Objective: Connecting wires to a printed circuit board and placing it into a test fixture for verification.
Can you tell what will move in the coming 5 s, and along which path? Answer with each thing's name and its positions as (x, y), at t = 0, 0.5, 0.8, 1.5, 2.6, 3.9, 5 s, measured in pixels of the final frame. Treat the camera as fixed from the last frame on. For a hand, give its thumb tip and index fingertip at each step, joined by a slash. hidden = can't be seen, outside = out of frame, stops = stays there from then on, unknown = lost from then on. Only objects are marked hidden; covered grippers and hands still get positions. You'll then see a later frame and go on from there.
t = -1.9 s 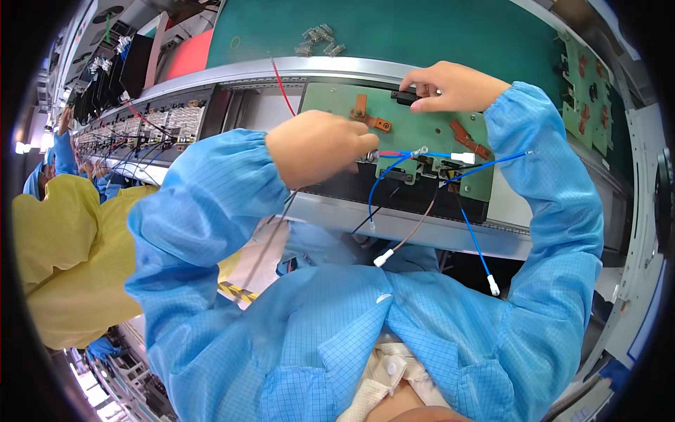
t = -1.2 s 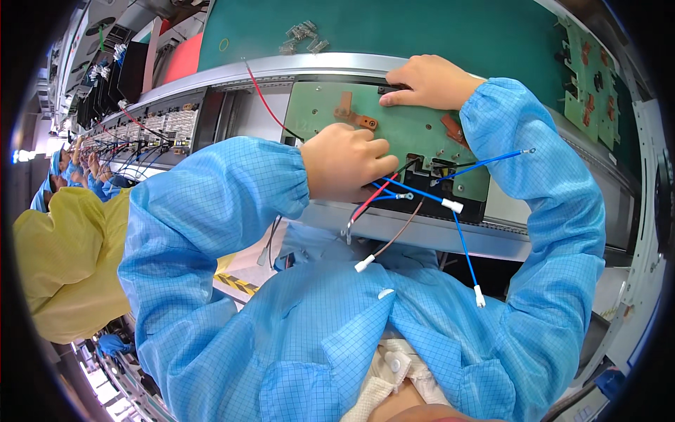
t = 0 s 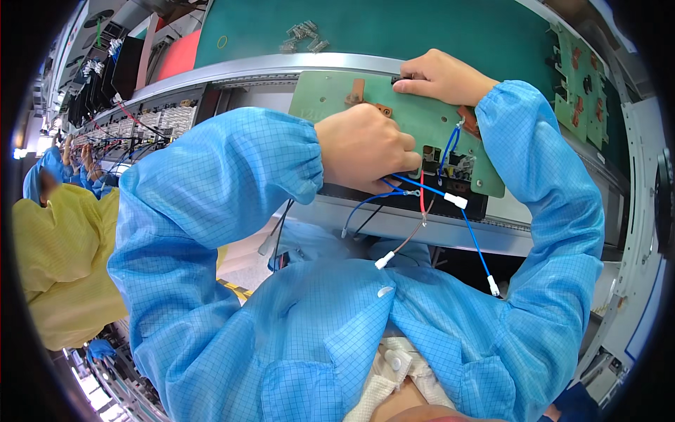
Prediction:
green fixture cover plate with brown clamps: (406, 119) (428, 71) (488, 28) (469, 20) (459, 25) stops
small metal coil spring: hidden hidden hidden hidden (306, 119) hidden (321, 112)
left hand: (388, 186)/(396, 163) (369, 166)/(403, 141) (324, 193)/(355, 181) (237, 168)/(253, 155) (298, 128)/(300, 110) (319, 133)/(328, 123) (313, 118)/(320, 105)
right hand: (397, 86)/(409, 84) (440, 34)/(443, 35) outside outside (554, 108)/(544, 92) (553, 110)/(542, 96) (550, 112)/(540, 97)

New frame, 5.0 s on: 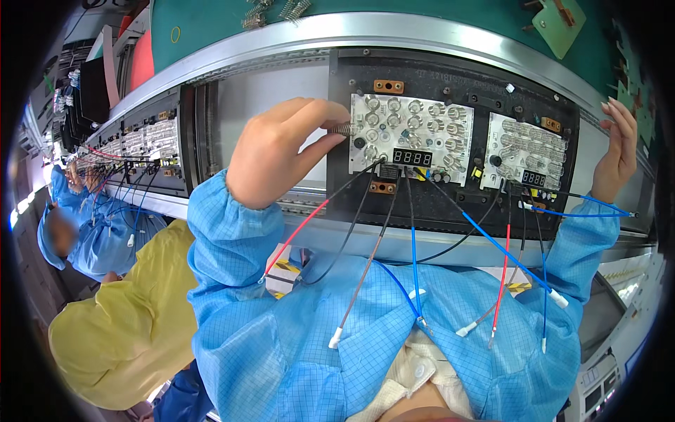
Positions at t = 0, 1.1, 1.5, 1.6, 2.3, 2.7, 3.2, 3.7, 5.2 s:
black carrier tray with wired circuit boards: (459, 146) (459, 146) (459, 146) (459, 146) (459, 146) (459, 146) (459, 146) (448, 213) (431, 223)
small metal coil spring: (342, 130) (359, 125) (370, 138) (370, 137) (375, 140) (380, 142) hidden hidden hidden
left hand: (333, 137)/(339, 121) (346, 142)/(358, 114) (360, 146)/(367, 124) (358, 145)/(365, 123) (363, 148)/(373, 129) (366, 151)/(376, 134) (355, 146)/(358, 132) (306, 166)/(322, 157) (296, 69)/(307, 53)

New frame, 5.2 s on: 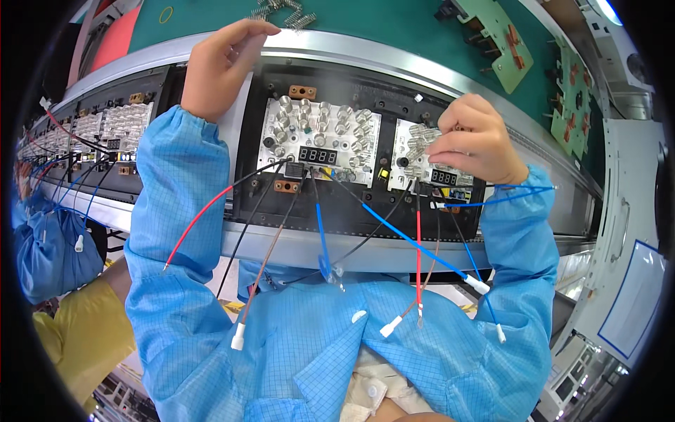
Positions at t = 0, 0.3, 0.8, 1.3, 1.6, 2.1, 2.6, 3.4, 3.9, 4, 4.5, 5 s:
left hand: (261, 40)/(272, 32) (257, 47)/(271, 39) (247, 50)/(261, 42) (237, 56)/(249, 48) (231, 56)/(243, 50) (228, 59)/(239, 51) (250, 62)/(258, 58) (286, 62)/(284, 62) (287, 60)/(286, 57) (286, 60)/(286, 57) (285, 59)/(288, 58) (283, 62)/(285, 62)
right hand: (438, 161)/(439, 151) (432, 168)/(434, 159) (427, 176)/(432, 165) (417, 177)/(423, 167) (414, 175)/(419, 167) (414, 177)/(419, 164) (621, 194)/(622, 186) (404, 162)/(416, 154) (407, 164)/(417, 156) (408, 166)/(418, 159) (402, 167)/(415, 159) (400, 167)/(408, 159)

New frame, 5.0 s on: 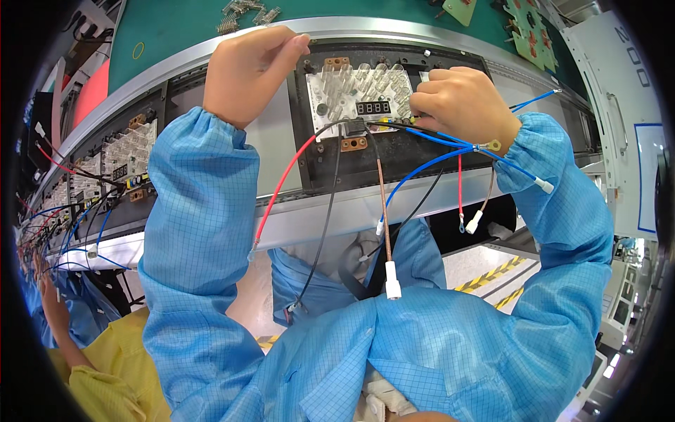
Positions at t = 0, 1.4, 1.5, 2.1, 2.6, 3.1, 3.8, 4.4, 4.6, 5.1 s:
left hand: (303, 43)/(298, 48) (299, 46)/(292, 54) (301, 47)/(293, 55) (308, 58)/(308, 53) (350, 96)/(359, 91) (321, 126)/(336, 116) (327, 121)/(347, 109) (336, 118)/(349, 109) stops
right hand: (422, 121)/(428, 110) (428, 124)/(431, 115) (430, 120)/(435, 111) (380, 75)/(386, 68) (585, 105)/(579, 86) (553, 171)/(550, 158) stops

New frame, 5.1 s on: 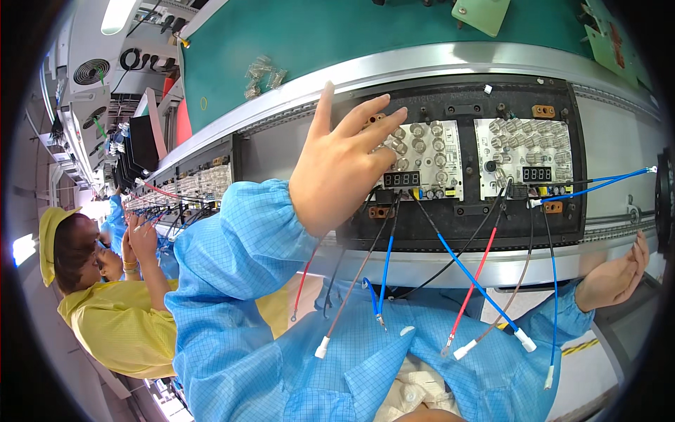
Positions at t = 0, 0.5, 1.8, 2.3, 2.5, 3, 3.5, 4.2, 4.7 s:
tiny electronic component: hidden hidden (471, 171) (525, 180) (427, 111) hidden hidden hidden hidden
left hand: (374, 168)/(383, 162) (376, 166)/(382, 160) (479, 231)/(464, 127) (428, 166)/(437, 157) (393, 126)/(389, 106) (386, 160)/(388, 158) (414, 139)/(417, 133) (396, 156)/(403, 150) (398, 157)/(406, 151)
right hand: (635, 269)/(636, 245) (633, 270)/(635, 244) (561, 359)/(485, 182) (592, 143)/(473, 103) unknown

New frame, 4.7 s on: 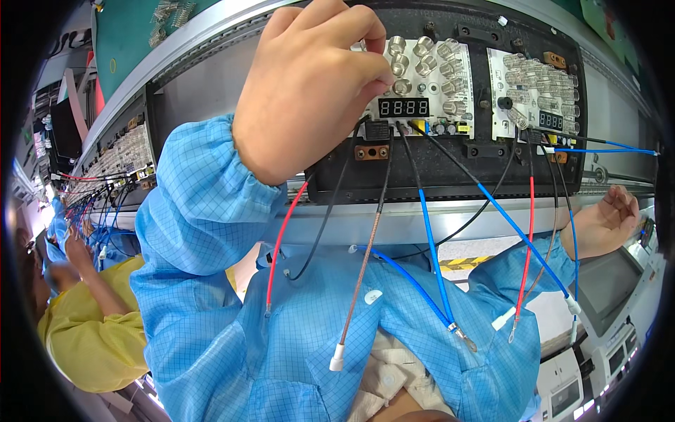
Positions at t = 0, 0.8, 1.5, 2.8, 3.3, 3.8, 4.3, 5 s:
left hand: (376, 86)/(389, 78) (389, 94)/(402, 84) (359, 90)/(362, 86) (360, 117)/(366, 112) (347, 129)/(359, 125) (354, 130)/(356, 130) (354, 126)/(354, 127) (355, 120)/(348, 123)
right hand: (632, 222)/(629, 195) (629, 224)/(626, 196) (611, 175)/(605, 160) (570, 166)/(564, 159) (591, 178)/(581, 173) (604, 182)/(590, 175) stops

